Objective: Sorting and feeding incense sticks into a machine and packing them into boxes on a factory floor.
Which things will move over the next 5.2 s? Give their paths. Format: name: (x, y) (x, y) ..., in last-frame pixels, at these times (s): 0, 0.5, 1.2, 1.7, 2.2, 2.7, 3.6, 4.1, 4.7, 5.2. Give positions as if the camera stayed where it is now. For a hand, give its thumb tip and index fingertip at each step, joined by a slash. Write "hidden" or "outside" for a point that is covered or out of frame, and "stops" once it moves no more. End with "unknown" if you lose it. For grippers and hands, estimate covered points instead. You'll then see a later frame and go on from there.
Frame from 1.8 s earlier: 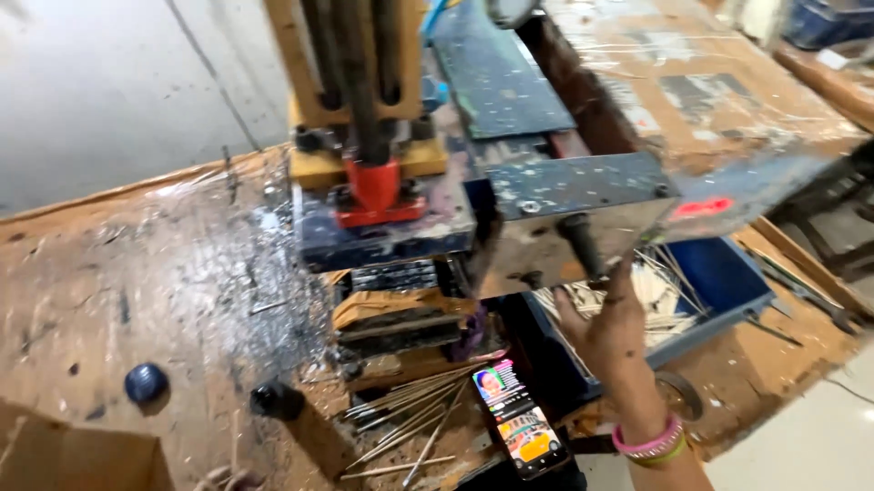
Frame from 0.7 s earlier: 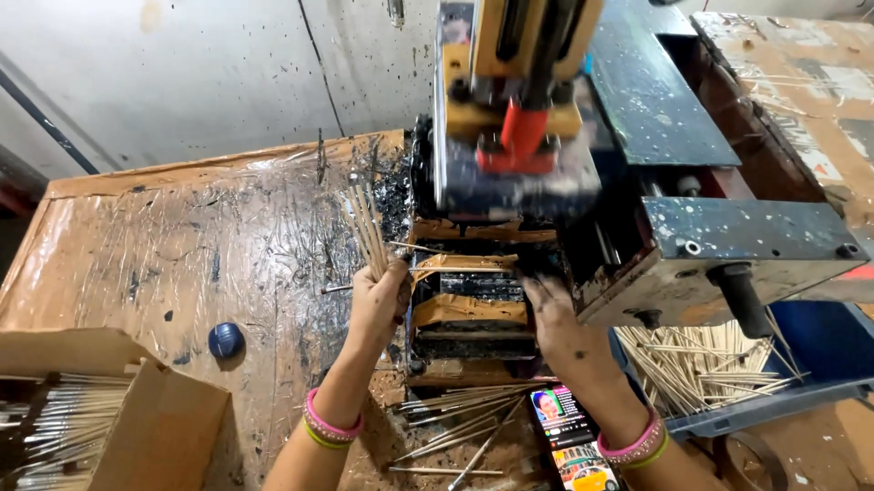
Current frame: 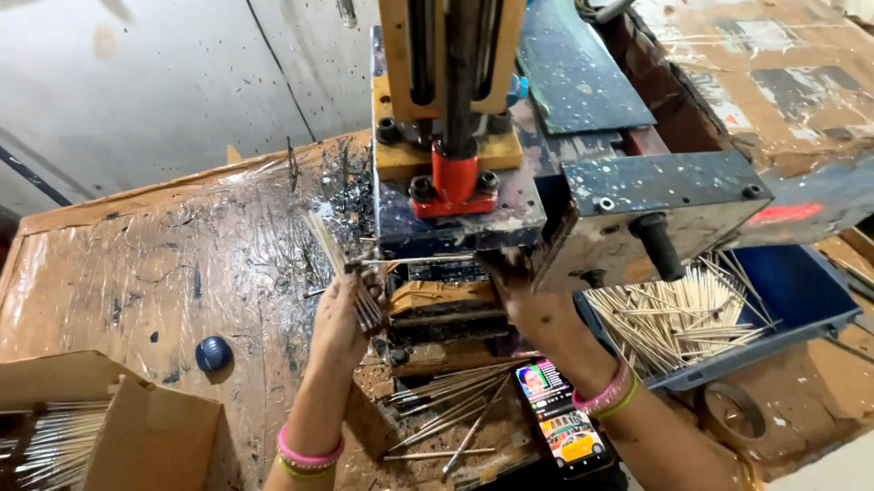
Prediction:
small bunch of wooden sticks: (340, 267) (405, 357) (320, 236) (327, 237) (350, 376) (316, 252) (320, 267) (420, 354) (311, 234) (338, 239)
left hand: (352, 272)/(365, 272) (408, 387)/(421, 386) (355, 251)/(351, 271) (348, 258)/(358, 270) (349, 373)/(364, 387) (344, 284)/(350, 301) (336, 275)/(345, 260) (413, 386)/(420, 394) (352, 252)/(354, 271) (358, 258)/(360, 279)
right hand: (505, 292)/(494, 271) (554, 374)/(546, 335) (497, 284)/(488, 278) (487, 273)/(475, 253) (606, 365)/(615, 337) (499, 298)/(468, 270) (512, 277)/(488, 256) (549, 376)/(545, 335) (488, 265)/(457, 241) (509, 274)/(484, 246)

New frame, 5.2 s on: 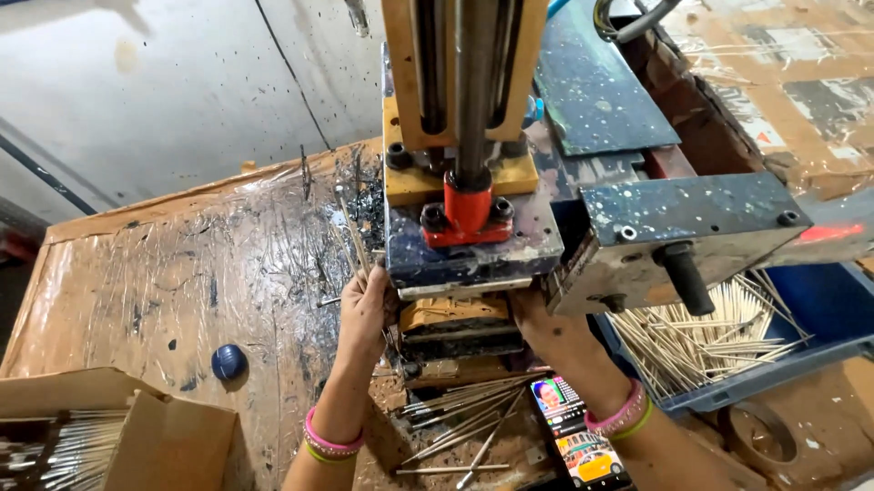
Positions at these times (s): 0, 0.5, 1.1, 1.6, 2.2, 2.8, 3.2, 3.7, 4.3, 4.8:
small bunch of wooden sticks: (359, 248) (321, 438) (342, 274) (360, 254) (336, 353) (390, 355) (333, 251) (386, 289) (477, 385) hidden
single wooden stick: hidden hidden (439, 301) (525, 326) (650, 362) hidden hidden hidden hidden hidden
single wooden stick: hidden hidden hidden hidden hidden (470, 357) (437, 259) hidden hidden hidden
left hand: (379, 268)/(379, 290) (344, 478)/(349, 466) (368, 306)/(378, 320) (384, 270)/(384, 288) (339, 357)/(354, 337) (401, 366)/(403, 386) (373, 258)/(377, 275) (381, 268)/(378, 283) (451, 410)/(464, 403) (392, 276)/(401, 288)
right hand: (533, 292)/(508, 263) (663, 378)/(666, 357) (517, 318)/(495, 300) (535, 307)/(516, 275) (624, 350)/(625, 338) (550, 357)/(541, 345) (519, 285)/(504, 262) (520, 316)/(506, 278) (578, 415)/(579, 373) (541, 293)/(504, 269)

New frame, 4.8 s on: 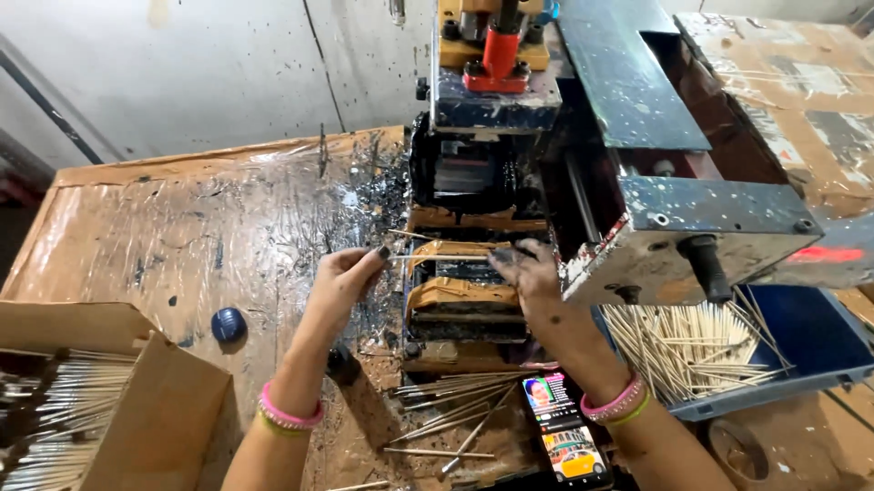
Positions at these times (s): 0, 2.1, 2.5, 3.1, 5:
thick bundle of wooden sticks: hidden outside outside (226, 466) (188, 468)
left hand: (380, 260)/(387, 273) outside outside (281, 480)/(253, 448) (266, 472)/(281, 457)

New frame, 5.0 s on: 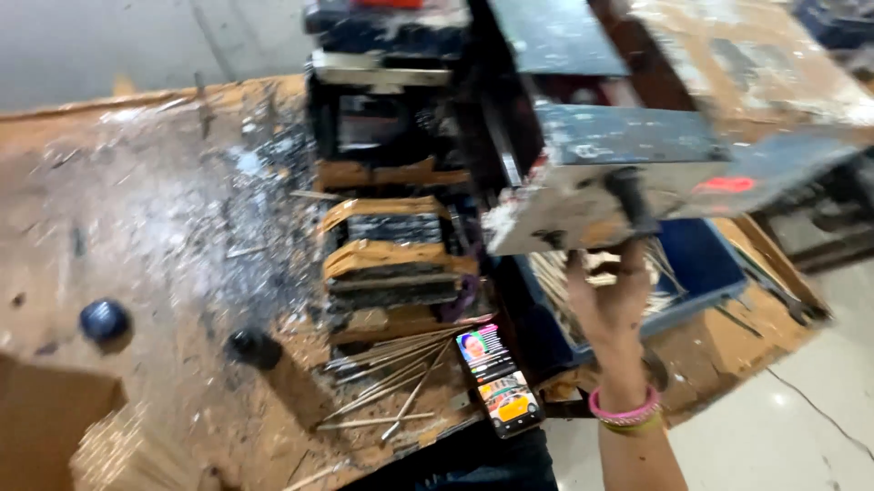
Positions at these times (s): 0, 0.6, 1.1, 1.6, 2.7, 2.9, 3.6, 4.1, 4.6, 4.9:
loose metal-tipped wooden stick: (314, 476) outside hidden hidden hidden hidden hidden hidden hidden hidden
thick bundle of wooden sticks: (126, 453) (126, 449) (179, 458) outside stops
thick bundle of wooden sticks: hidden hidden hidden hidden hidden hidden (56, 346) outside outside outside
open cardboard box: (48, 416) (48, 416) (48, 416) (48, 416) outside outside outside outside stops
left hand: (218, 450)/(235, 433) (201, 475)/(185, 453) outside/(160, 489) outside/(33, 474) (66, 429)/(61, 409) (79, 400)/(74, 331) (59, 338)/(53, 343) outside outside outside
right hand: (574, 256)/(628, 217) (305, 464)/(284, 451) (399, 408)/(383, 387) (356, 423)/(334, 387) (121, 456)/(63, 457) (127, 450)/(81, 451) (129, 477)/(79, 468) outside (80, 490)/(38, 367) outside/(42, 488)

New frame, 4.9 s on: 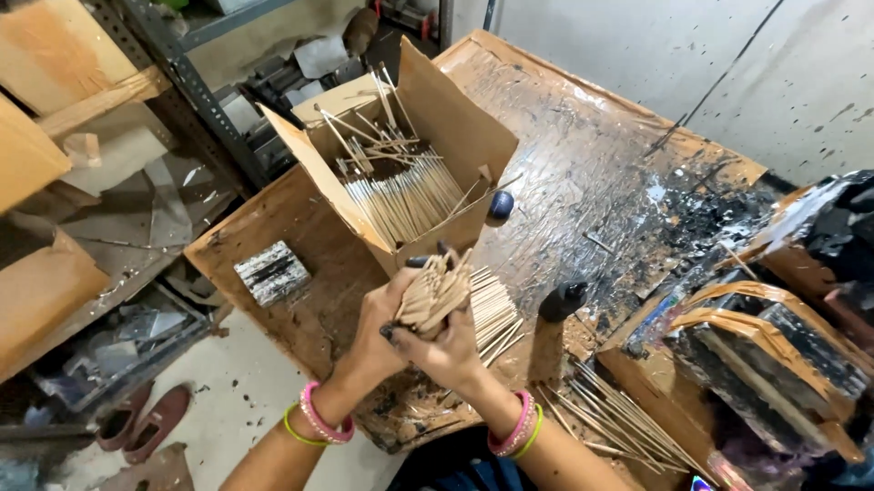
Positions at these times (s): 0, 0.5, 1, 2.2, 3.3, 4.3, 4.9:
thick bundle of wooden sticks: (434, 293) (407, 321) (387, 297) (467, 295) (464, 346) stops
thick bundle of wooden sticks: hidden hidden hidden hidden (424, 198) (519, 258) (466, 278)
left hand: (448, 322)/(441, 278) (422, 341)/(408, 311) (433, 317)/(429, 313) (460, 312)/(455, 282) (408, 203)/(399, 201) (498, 307)/(498, 269) (454, 314)/(447, 273)
right hand: (398, 335)/(439, 256) (382, 354)/(408, 288) (435, 352)/(447, 303) (483, 349)/(498, 326) (468, 318)/(466, 283) (470, 338)/(503, 266) (466, 319)/(482, 292)

